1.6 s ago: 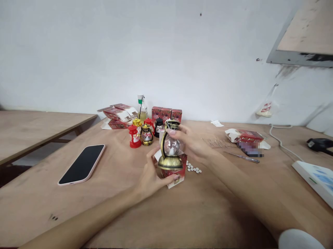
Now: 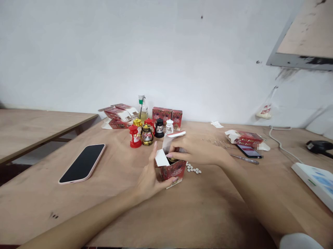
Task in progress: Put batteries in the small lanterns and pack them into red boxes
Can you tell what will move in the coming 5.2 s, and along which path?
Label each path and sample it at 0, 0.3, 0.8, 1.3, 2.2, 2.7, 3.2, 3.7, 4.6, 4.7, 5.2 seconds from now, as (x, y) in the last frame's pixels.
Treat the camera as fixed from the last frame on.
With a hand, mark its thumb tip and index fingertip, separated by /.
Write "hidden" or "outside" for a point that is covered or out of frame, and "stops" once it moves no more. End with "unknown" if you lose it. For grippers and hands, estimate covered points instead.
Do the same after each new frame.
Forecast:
red cardboard gift box: (172, 170) (174, 168) (173, 169) (172, 167) (172, 167) (189, 130) (187, 121) stops
white mini lantern: (169, 128) (169, 128) (169, 128) (169, 128) (169, 128) (169, 128) (169, 128) (169, 128) (172, 133) (170, 147) (159, 158)
left hand: (173, 178)/(155, 144) (174, 180)/(161, 146) (172, 178)/(170, 154) (171, 177)/(169, 153) (172, 174)/(160, 146) (175, 183)/(168, 157) (175, 183)/(168, 156) (175, 183)/(168, 156) (176, 182)/(168, 156) (175, 181)/(169, 155) (169, 172)/(168, 162)
right hand: (169, 155)/(172, 159) (186, 138)/(174, 141) (174, 156)/(164, 138) (167, 160)/(157, 144) (169, 173)/(155, 144) (191, 138)/(188, 120) (188, 124)/(187, 115) (173, 122)/(167, 115) (174, 140)/(175, 130) (168, 152)/(170, 140) (173, 159)/(170, 147)

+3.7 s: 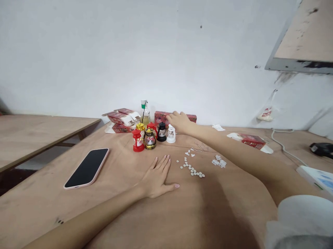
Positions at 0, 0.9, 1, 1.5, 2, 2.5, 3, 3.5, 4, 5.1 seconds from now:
white mini lantern: (171, 133) (175, 137) (174, 151) (164, 161) (164, 163) (166, 163) (167, 168) (169, 169) (165, 163) (161, 159)
silver button battery: hidden hidden hidden hidden (201, 175) (201, 175) (201, 172) (201, 166) (171, 162) (162, 160)
left hand: (179, 187)/(171, 160) (179, 186)/(171, 160) (179, 185)/(171, 158) (173, 175)/(171, 166) (172, 176)/(170, 165) (171, 175)/(165, 166) (173, 181)/(170, 163) (172, 178)/(170, 162) (167, 168)/(164, 156) (165, 166)/(159, 153)
right hand: (175, 125)/(169, 118) (177, 144)/(177, 134) (171, 156)/(173, 144) (176, 162)/(173, 151) (202, 189)/(200, 167) (203, 176)/(205, 176) (203, 173)/(203, 173) (202, 164)/(204, 169) (172, 159)/(175, 159) (177, 151)/(178, 146)

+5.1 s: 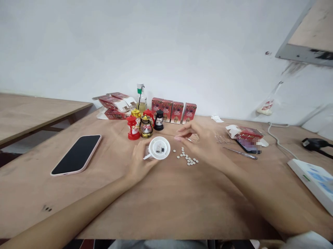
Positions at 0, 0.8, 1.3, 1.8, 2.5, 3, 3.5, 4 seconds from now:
white mini lantern: (158, 149) (155, 147) (161, 151) (161, 149) (160, 149) (159, 150) (161, 156) (160, 154)
silver button battery: (158, 150) (155, 145) (158, 148) (161, 150) (161, 151) (161, 153) (161, 155) (161, 157)
silver button battery: hidden (176, 146) (164, 153) (161, 149) (161, 149) (161, 151) (161, 153) (161, 156)
silver button battery: (174, 151) (174, 151) (174, 151) (174, 151) (173, 135) (164, 150) (167, 157) (161, 154)
right hand: (176, 141)/(177, 136) (174, 148)/(177, 148) (167, 152)/(167, 154) (175, 144)/(177, 146) (174, 136)/(175, 139) (168, 149)/(167, 151) (165, 157)/(173, 150) (163, 152)/(166, 143)

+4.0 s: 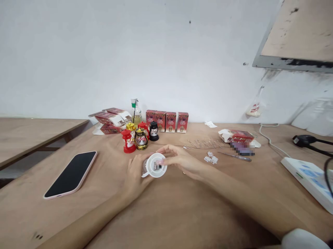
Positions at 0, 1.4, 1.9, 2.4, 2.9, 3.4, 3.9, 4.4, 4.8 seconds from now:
white plastic battery cover: hidden (209, 155) (175, 135) (162, 152) (159, 166) (160, 168) (161, 168) (161, 169) (161, 172)
left hand: (154, 169)/(153, 157) (156, 170)/(153, 159) (155, 169)/(152, 158) (155, 172)/(154, 158) (156, 174)/(156, 161) (159, 173)/(158, 159) stops
right hand: (156, 163)/(159, 153) (204, 157)/(208, 156) (177, 132)/(176, 137) (162, 152)/(159, 152) (163, 162)/(158, 167) (164, 163)/(160, 169) (167, 162)/(162, 169) (166, 164)/(161, 170) (164, 172)/(165, 164)

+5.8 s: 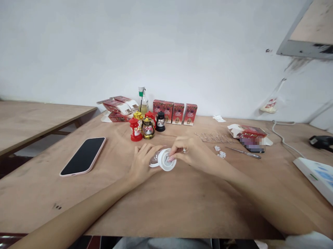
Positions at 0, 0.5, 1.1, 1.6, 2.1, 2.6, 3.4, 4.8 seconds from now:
white mini lantern: (163, 159) (160, 157) (152, 152) (153, 152) (156, 154) (157, 155) (157, 155) hidden
white plastic battery cover: (168, 160) (166, 162) hidden hidden (159, 160) (160, 161) (160, 160) hidden
small white plastic tab: hidden hidden hidden hidden hidden hidden (190, 143) (166, 144)
left hand: (166, 163)/(164, 148) (159, 151)/(158, 138) (148, 145)/(150, 133) (153, 147)/(156, 134) (154, 149)/(156, 139) (155, 149)/(157, 141) (157, 152)/(157, 142) unknown
right hand: (170, 157)/(172, 158) (167, 161)/(163, 153) (163, 162)/(162, 163) (162, 163)/(163, 164) (190, 142)/(193, 142) (190, 148)/(192, 146) (188, 145)/(190, 144) (166, 144)/(165, 141)

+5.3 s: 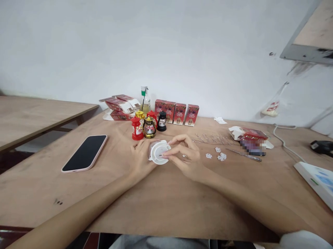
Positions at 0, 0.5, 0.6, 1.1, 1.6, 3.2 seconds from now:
small white plastic tab: (162, 156) (160, 163) (160, 162) (160, 163) (162, 163) hidden
right hand: (166, 154)/(163, 157) (164, 165)/(160, 169) (164, 165)/(160, 168) (164, 163)/(162, 164) (163, 162)/(168, 165) (207, 137)/(208, 139)

